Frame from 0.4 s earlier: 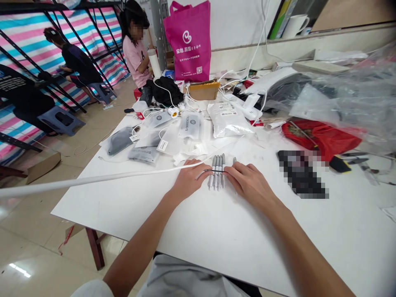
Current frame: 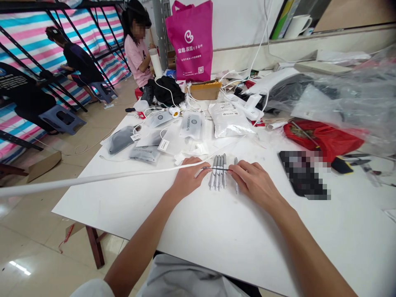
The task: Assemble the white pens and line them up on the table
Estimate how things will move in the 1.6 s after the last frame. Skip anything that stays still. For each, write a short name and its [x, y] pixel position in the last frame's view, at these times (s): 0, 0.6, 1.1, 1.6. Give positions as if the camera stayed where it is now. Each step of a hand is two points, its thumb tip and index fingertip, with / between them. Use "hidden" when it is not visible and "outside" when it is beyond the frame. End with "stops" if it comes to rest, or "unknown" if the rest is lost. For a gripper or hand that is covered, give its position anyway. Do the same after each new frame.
white-grey pen: [213, 168] [216, 177] stops
left hand: [211, 169]/[211, 169] [220, 180]/[217, 176] [221, 180]/[220, 177] [219, 178]/[221, 174]
right hand: [232, 172]/[230, 172] [223, 179]/[221, 178] stops

